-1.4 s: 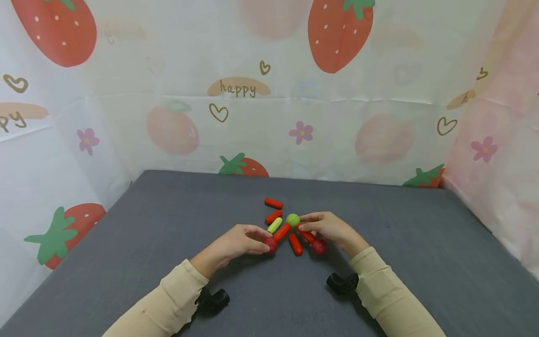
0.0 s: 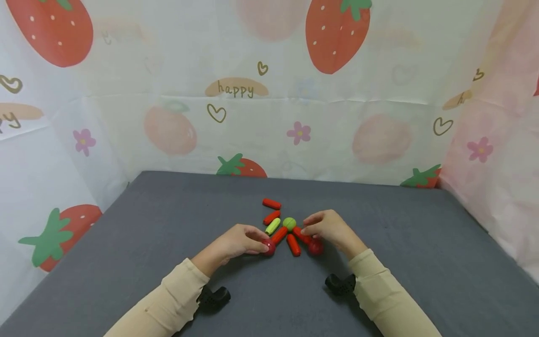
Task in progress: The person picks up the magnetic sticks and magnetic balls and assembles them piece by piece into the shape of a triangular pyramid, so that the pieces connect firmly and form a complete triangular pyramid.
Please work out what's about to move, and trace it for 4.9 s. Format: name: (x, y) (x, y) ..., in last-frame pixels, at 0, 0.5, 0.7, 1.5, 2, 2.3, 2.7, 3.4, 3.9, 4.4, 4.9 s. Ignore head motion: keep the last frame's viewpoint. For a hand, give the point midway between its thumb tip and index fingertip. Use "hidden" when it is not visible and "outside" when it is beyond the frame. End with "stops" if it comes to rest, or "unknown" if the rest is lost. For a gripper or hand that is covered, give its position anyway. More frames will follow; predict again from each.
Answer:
red magnetic stick: (293, 244) (293, 244) (293, 244) (291, 244) (290, 248) (290, 256) (288, 253) stops
right hand: (296, 222) (295, 231) (293, 234) (286, 242) (289, 247) (291, 252) (290, 248) (304, 226) (307, 237) (304, 240) (303, 241)

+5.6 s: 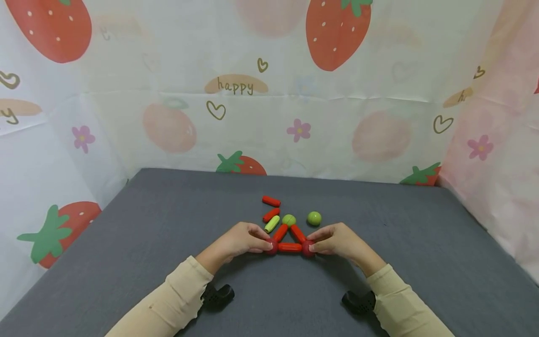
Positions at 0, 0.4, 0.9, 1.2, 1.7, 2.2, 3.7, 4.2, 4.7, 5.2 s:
light green magnetic stick: (272, 223) (272, 223) (272, 223) (273, 223) (273, 223) (275, 220) (291, 214) stops
left hand: (269, 239) (264, 231) (267, 221) (269, 217) (271, 217) (273, 219) (288, 211) (279, 203) (271, 198) (269, 201)

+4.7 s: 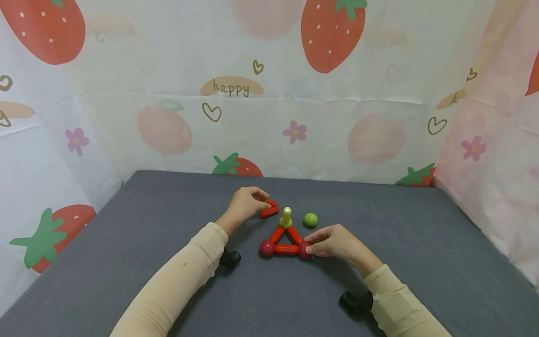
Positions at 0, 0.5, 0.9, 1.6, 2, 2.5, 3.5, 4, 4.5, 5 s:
red magnetic stick: (269, 212) (269, 213) (270, 211) (266, 219) (262, 220) (259, 223) (276, 228) (278, 228) (277, 232) (267, 232)
left hand: (267, 200) (266, 203) (266, 207) (260, 217) (256, 220) (254, 223) (272, 226) (272, 228) (270, 231) (264, 234)

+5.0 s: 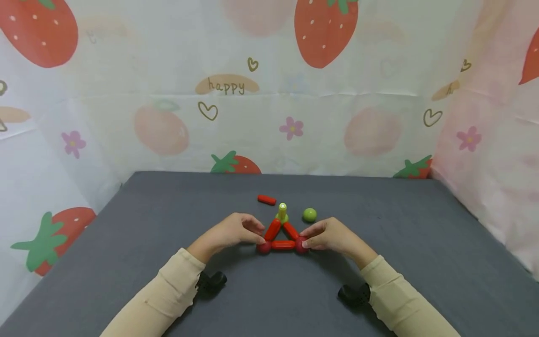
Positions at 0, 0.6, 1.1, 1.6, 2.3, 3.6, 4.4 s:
red magnetic stick: (267, 199) (267, 199) (267, 199) (265, 200) (269, 198) (293, 220) (290, 227)
right hand: (295, 236) (287, 209) (275, 189) (267, 195) (270, 196) (291, 219) (287, 226)

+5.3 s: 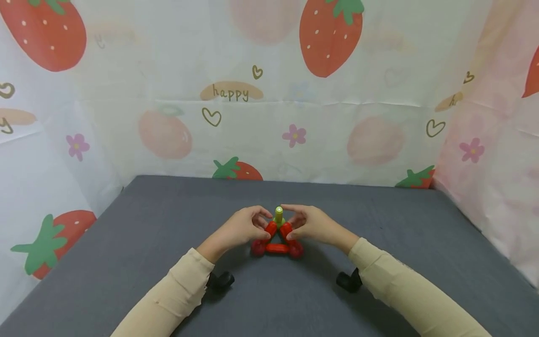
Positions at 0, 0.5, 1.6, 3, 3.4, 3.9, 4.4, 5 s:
green magnetic ball: (309, 222) (309, 222) (309, 222) (309, 222) (310, 223) (309, 218) (304, 211) (293, 205)
left hand: (269, 224) (272, 222) (273, 224) (263, 236) stops
right hand: (279, 217) (279, 220) (279, 223) (309, 210) (305, 217) (304, 211) (299, 204) (286, 199)

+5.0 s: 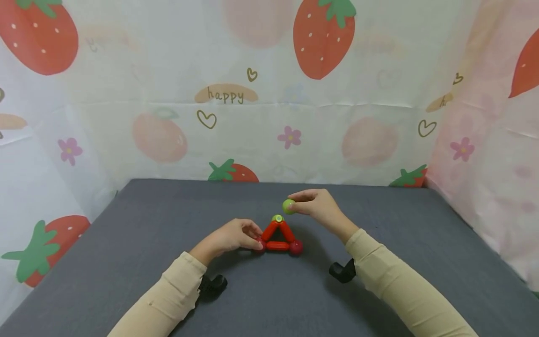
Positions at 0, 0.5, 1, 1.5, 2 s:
green magnetic ball: (289, 206) (281, 211) (278, 216) stops
right hand: (282, 200) (275, 205) (272, 211) (273, 211) (277, 216)

